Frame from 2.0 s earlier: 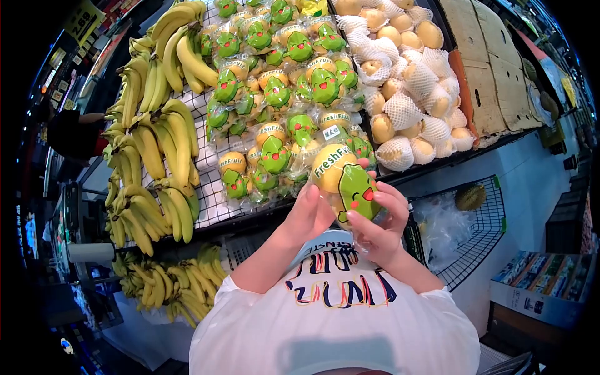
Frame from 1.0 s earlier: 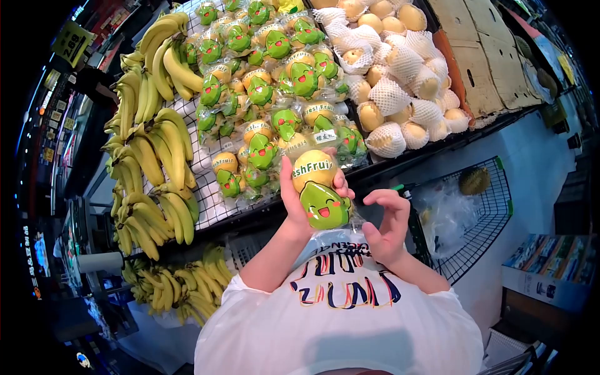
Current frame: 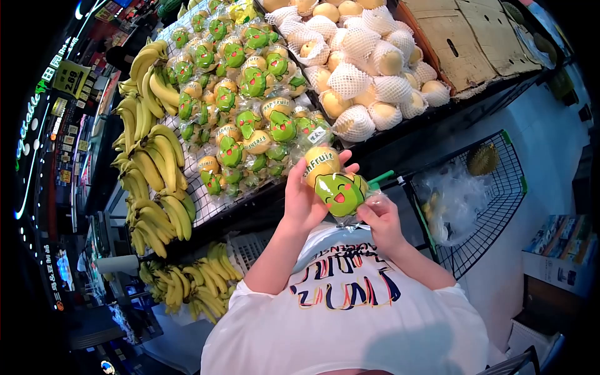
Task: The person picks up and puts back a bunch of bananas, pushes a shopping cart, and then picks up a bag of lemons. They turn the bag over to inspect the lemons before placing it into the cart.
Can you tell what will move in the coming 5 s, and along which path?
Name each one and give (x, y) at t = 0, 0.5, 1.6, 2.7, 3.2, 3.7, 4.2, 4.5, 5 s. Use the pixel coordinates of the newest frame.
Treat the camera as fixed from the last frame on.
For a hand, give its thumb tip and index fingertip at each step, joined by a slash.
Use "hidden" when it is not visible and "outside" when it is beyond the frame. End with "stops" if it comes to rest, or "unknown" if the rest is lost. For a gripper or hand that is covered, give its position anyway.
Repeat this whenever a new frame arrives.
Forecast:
bag of lemons with green cartoon print: (331, 180) (326, 195) (351, 203) (364, 200) (350, 183) (355, 169) (351, 169) (355, 170) (356, 171)
left hand: (298, 156)/(334, 147) (294, 169)/(326, 162) (339, 188)/(358, 171) (379, 192)/(378, 169) (330, 147)/(349, 147) (325, 130)/(350, 131) (318, 130)/(345, 130) (322, 132)/(353, 130) (320, 132)/(353, 130)
right hand: (359, 207)/(358, 211) (344, 235)/(357, 232) (370, 201)/(375, 200) (385, 170)/(392, 173) (402, 177)/(400, 180) (369, 218)/(373, 204) (372, 217)/(375, 216) (373, 217)/(369, 215) (374, 224)/(377, 190)

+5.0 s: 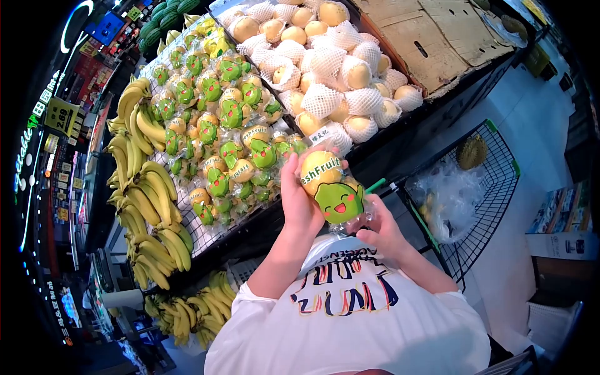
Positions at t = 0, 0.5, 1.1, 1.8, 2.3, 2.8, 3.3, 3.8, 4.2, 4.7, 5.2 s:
bag of lemons with green cartoon print: (331, 187) (343, 190) (346, 190) (342, 192) (336, 200) (282, 224) (282, 255) (350, 316) (380, 333) (351, 292) (263, 203)
left hand: (291, 155)/(322, 148) (306, 155)/(332, 153) (320, 181)/(333, 153) (318, 177)/(333, 158) (317, 181)/(331, 164) (260, 207)/(279, 188) (261, 241)/(283, 222) (337, 318)/(370, 289) (375, 342)/(397, 312) (329, 299)/(359, 271) (237, 187)/(263, 175)
right hand: (355, 234)/(356, 202) (358, 215)/(360, 184) (362, 214)/(363, 185) (355, 220)/(359, 191) (347, 224)/(353, 198) (286, 253)/(302, 226) (286, 279)/(301, 260) (354, 331)/(365, 318) (391, 340)/(393, 324) (370, 310)/(360, 286) (279, 235)/(281, 243)

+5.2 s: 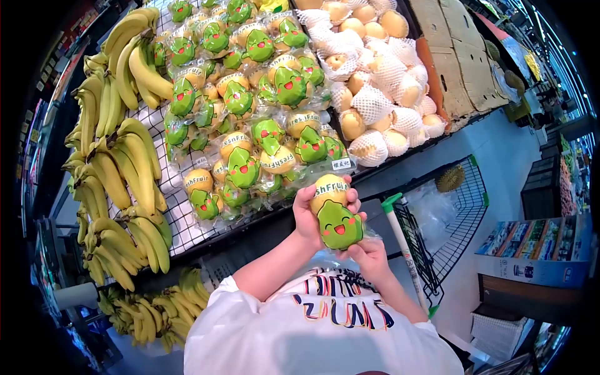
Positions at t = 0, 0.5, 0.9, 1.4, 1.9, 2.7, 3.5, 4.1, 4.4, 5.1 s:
bag of lemons with green cartoon print: (336, 211) (325, 173) (311, 157) (324, 158) (354, 151) (331, 170) (329, 175) (352, 182) (358, 185) (351, 188)
left hand: (310, 187)/(348, 179) (291, 151)/(329, 131) (278, 133)/(318, 126) (284, 141)/(323, 126) (312, 177)/(308, 150) (302, 192)/(352, 188) (305, 199)/(349, 192) (347, 226)/(322, 203) (355, 226)/(318, 208) (346, 231)/(322, 208)
right hand: (348, 248)/(340, 255) (338, 220)/(330, 218) (372, 175)/(366, 170) (355, 164)/(355, 134) (377, 155)/(338, 151) (339, 168)/(333, 141) (338, 179)/(329, 145) (386, 179)/(352, 147) (402, 181)/(361, 152) (399, 182)/(348, 146)

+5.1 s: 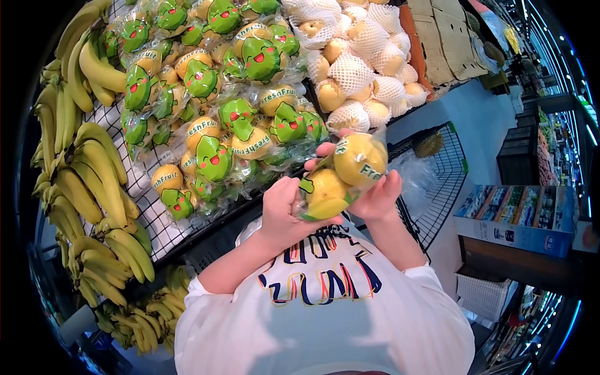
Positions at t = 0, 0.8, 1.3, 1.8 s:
bag of lemons with green cartoon print: (343, 175) (343, 172) (355, 177) (409, 210)
left hand: (340, 222)/(309, 198) (324, 204)/(327, 200) (336, 217)/(330, 211) (362, 206)/(371, 206)
right hand: (401, 171)/(337, 127) (381, 153)/(330, 142) (384, 162)/(337, 145) (426, 204)/(409, 190)

